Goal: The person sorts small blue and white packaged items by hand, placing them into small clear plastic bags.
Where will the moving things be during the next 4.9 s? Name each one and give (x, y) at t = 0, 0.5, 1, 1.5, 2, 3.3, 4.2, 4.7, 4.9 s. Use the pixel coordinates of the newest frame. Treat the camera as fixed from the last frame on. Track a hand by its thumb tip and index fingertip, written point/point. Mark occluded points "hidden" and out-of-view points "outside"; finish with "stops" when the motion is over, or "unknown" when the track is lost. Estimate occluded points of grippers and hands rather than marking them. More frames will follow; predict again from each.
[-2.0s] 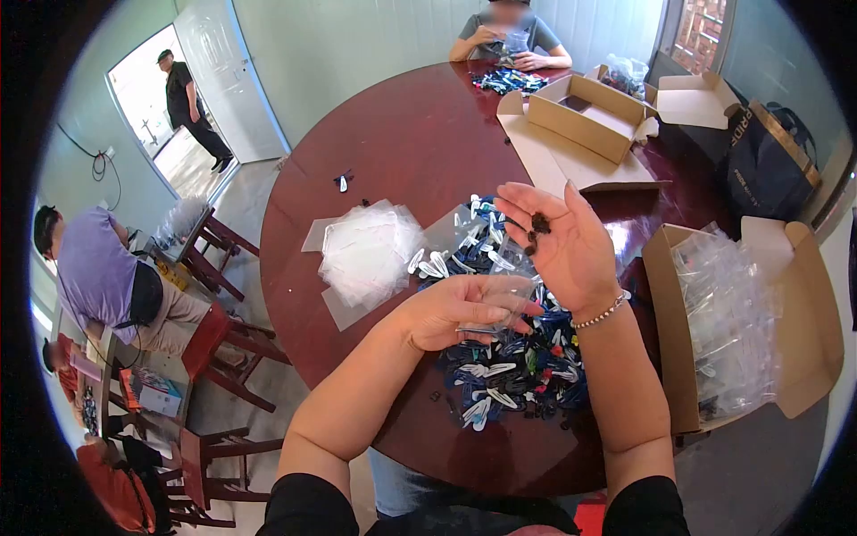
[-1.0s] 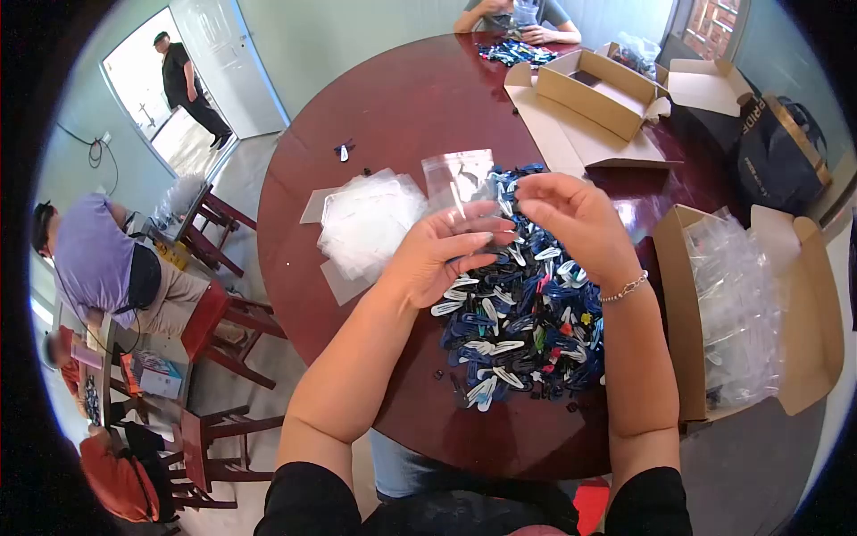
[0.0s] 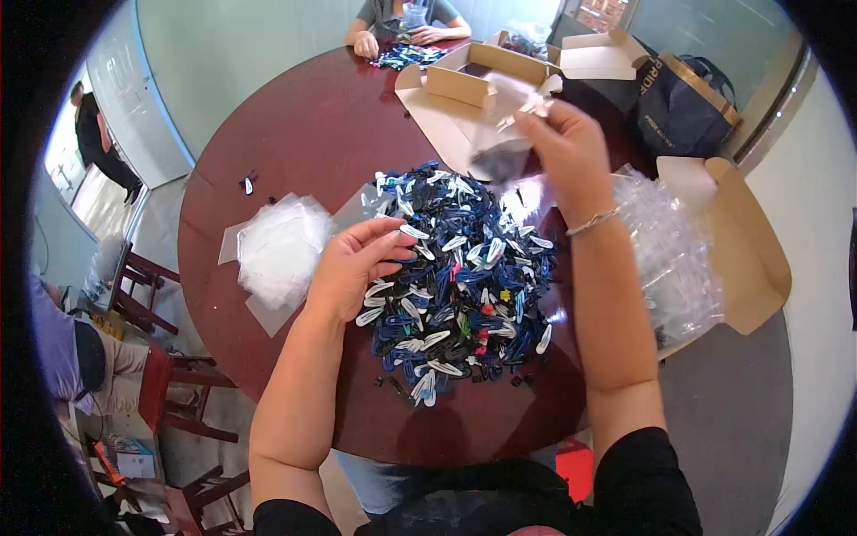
small clear plastic bag: (506, 129) (629, 222) hidden hidden hidden hidden hidden hidden hidden
small clear plastic bag: (356, 210) (356, 210) (356, 210) (356, 210) (361, 213) (383, 194) (409, 200) (406, 210) (399, 214)
left hand: (394, 234)/(401, 223) (408, 242)/(417, 235) (415, 245)/(425, 239) (411, 251)/(410, 244) (350, 238)/(332, 213) (354, 215)/(372, 197) (387, 230)/(392, 222) (394, 232)/(377, 250) (395, 234)/(372, 258)
right hand: (515, 115)/(512, 119) (638, 193)/(637, 193) (524, 220)/(524, 203) (423, 230)/(421, 217) (432, 220)/(432, 210) (394, 274)/(392, 234) (390, 261)/(390, 244) (399, 254)/(393, 218) (396, 257)/(394, 210)

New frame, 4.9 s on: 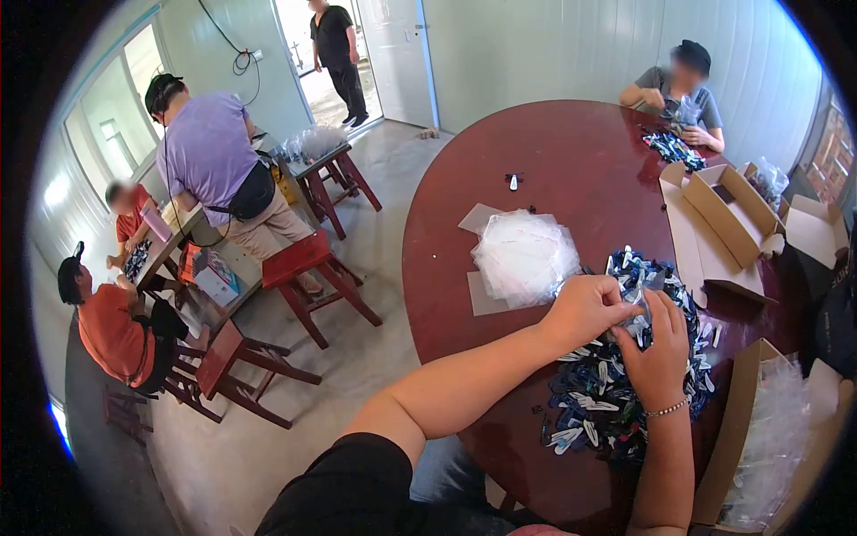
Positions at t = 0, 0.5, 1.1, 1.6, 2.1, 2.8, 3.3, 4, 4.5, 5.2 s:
small clear plastic bag: (643, 295) (627, 296) (655, 296) (660, 303) (668, 330) (636, 332) (630, 337) (610, 281) (615, 276) (619, 285)
left hand: (638, 310)/(609, 316) (641, 323)/(615, 322) (629, 310)/(625, 317) (634, 328)/(631, 321) (627, 328)/(631, 323) (617, 348)/(650, 311) (620, 352)/(644, 326) (613, 298)/(608, 282) (615, 299)/(609, 283) (617, 307)/(611, 295)
right hand: (627, 327)/(651, 292) (632, 326)/(643, 295) (684, 303)/(688, 285) (650, 323)/(655, 312) (656, 333)/(653, 323) (615, 372)/(617, 343) (626, 359)/(618, 345) (562, 411)/(558, 372) (613, 355)/(617, 335) (677, 324)/(675, 319)

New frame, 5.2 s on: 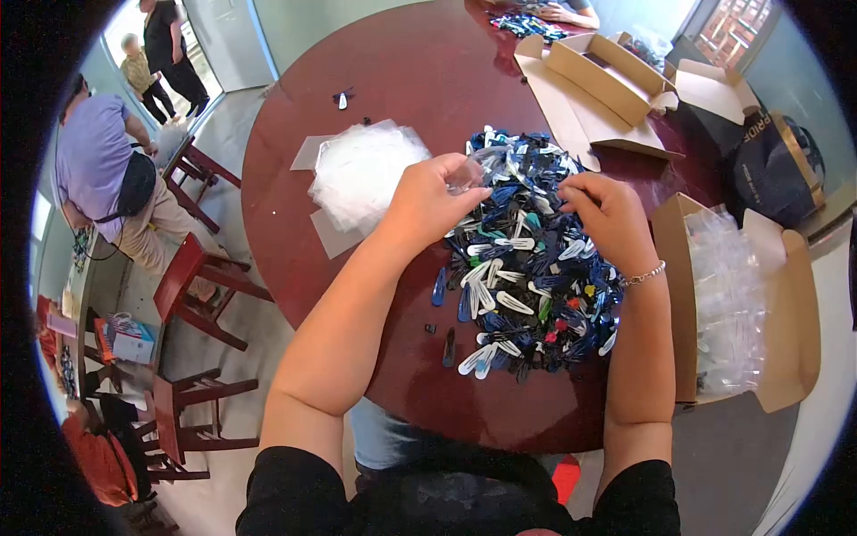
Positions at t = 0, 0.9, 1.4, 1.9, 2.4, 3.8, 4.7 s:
small clear plastic bag: (479, 169) (489, 178) (490, 191) (493, 193) (512, 214) (489, 181) (473, 169)
bunch of black hair clips: hidden hidden (554, 200) (578, 184) (540, 198) (474, 225) (471, 215)
left hand: (485, 194)/(474, 183) (492, 202)/(481, 186) (497, 212)/(488, 194) (502, 216)/(495, 197) (527, 250)/(525, 228) (511, 197)/(512, 192) (496, 177)/(502, 174)
right hand: (568, 194)/(564, 190) (547, 224)/(534, 207) (556, 209)/(558, 203) (585, 178)/(578, 169) (553, 208)/(543, 184) (546, 191)/(547, 178) (552, 243)/(545, 222)

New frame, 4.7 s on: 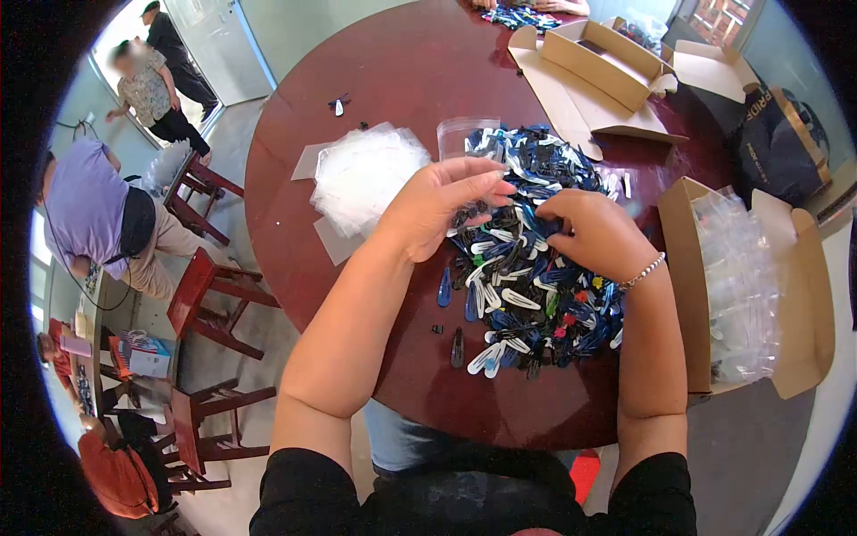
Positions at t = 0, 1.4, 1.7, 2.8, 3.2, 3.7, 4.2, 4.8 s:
small clear plastic bag: (469, 167) (521, 216) (518, 229) (624, 133) (727, 215) (719, 234) hidden hidden
bunch of black hair clips: (470, 214) hidden hidden (616, 142) (726, 221) hidden hidden hidden
dark blue hair clip: (549, 225) (540, 210) (535, 211) hidden hidden hidden hidden hidden
left hand: (492, 174)/(499, 170) (526, 257)/(537, 228) (519, 276)/(541, 243) (520, 197)/(533, 209) (525, 212)/(536, 216) (522, 211)/(532, 213) (490, 193)/(491, 190) (544, 263)/(529, 257)
right hand: (556, 237)/(548, 216) (563, 217)/(563, 204) (550, 220)/(545, 197) (648, 141)/(641, 141) (750, 197)/(747, 198) (732, 215)/(737, 202) (489, 234)/(480, 214) (398, 216)/(383, 200)

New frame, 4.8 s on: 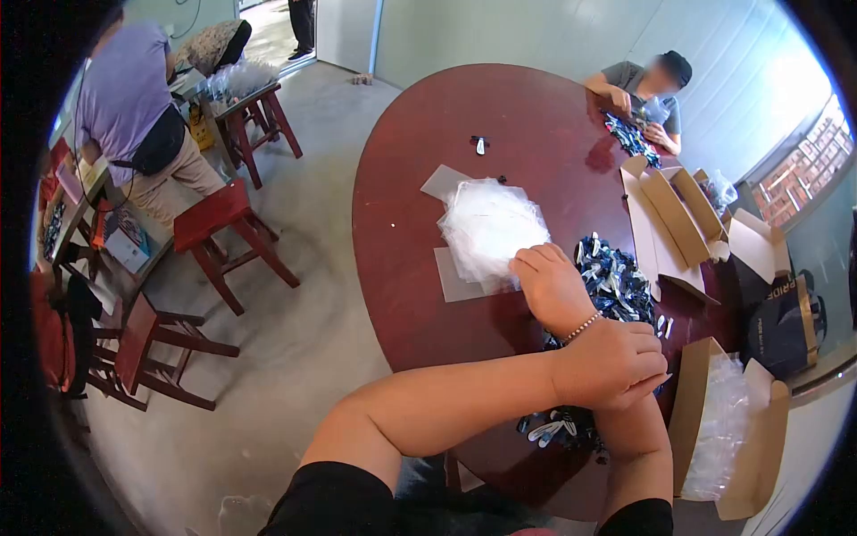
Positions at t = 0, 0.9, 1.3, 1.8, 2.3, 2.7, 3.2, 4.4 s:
small clear plastic bag: (513, 263) (651, 268) (620, 271) (644, 309) (644, 336) (649, 337) (647, 333) (635, 330)
left hand: (656, 379)/(650, 373) (635, 323)/(618, 284) (615, 281)/(617, 285) (626, 312)/(621, 312) (623, 331)/(624, 325) (625, 349)/(619, 341) (627, 341)/(628, 333) (602, 314)/(622, 291)
right hand: (519, 285)/(515, 265) (668, 304)/(666, 299) (629, 318)/(649, 290) (657, 329)/(674, 314) (657, 342)/(661, 338) (657, 342)/(669, 327) (655, 339)/(660, 331) (632, 348)/(628, 328)

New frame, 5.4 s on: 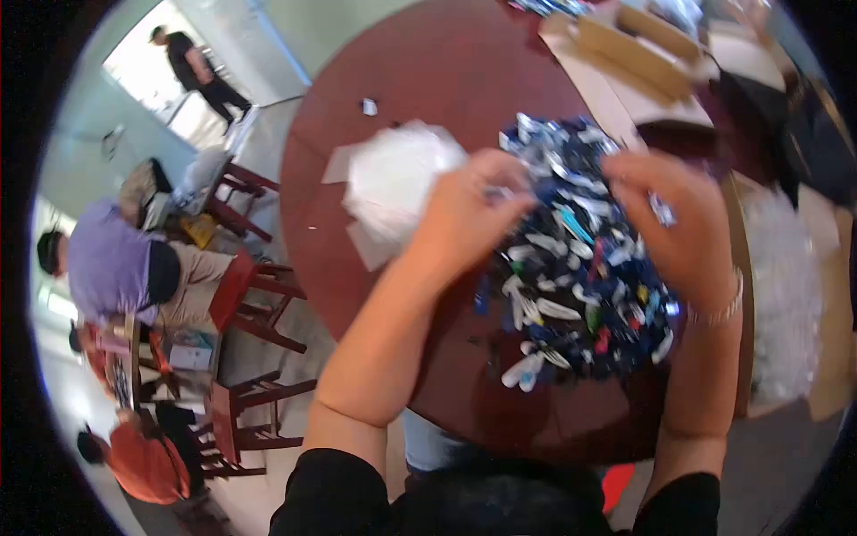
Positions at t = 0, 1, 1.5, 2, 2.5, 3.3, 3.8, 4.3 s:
small clear plastic bag: (520, 181) (505, 164) (510, 172) (525, 177) (530, 181) (520, 179) (516, 177) (555, 213)
dark blue hair clip: hidden hidden hidden hidden hidden (620, 171) (612, 170) (602, 188)
left hand: (527, 203)/(524, 182) (528, 194)/(515, 170) (529, 199)/(521, 174) (533, 202)/(524, 176) (537, 208)/(527, 184) (538, 206)/(527, 178) (536, 201)/(524, 179) (568, 272)/(583, 226)
right hand: (627, 189)/(616, 164) (614, 179)/(618, 178) (574, 239)/(574, 230) (586, 239)/(575, 235) (594, 238)/(581, 214) (608, 190)/(608, 127) (604, 192)/(592, 158) (605, 209)/(604, 170)

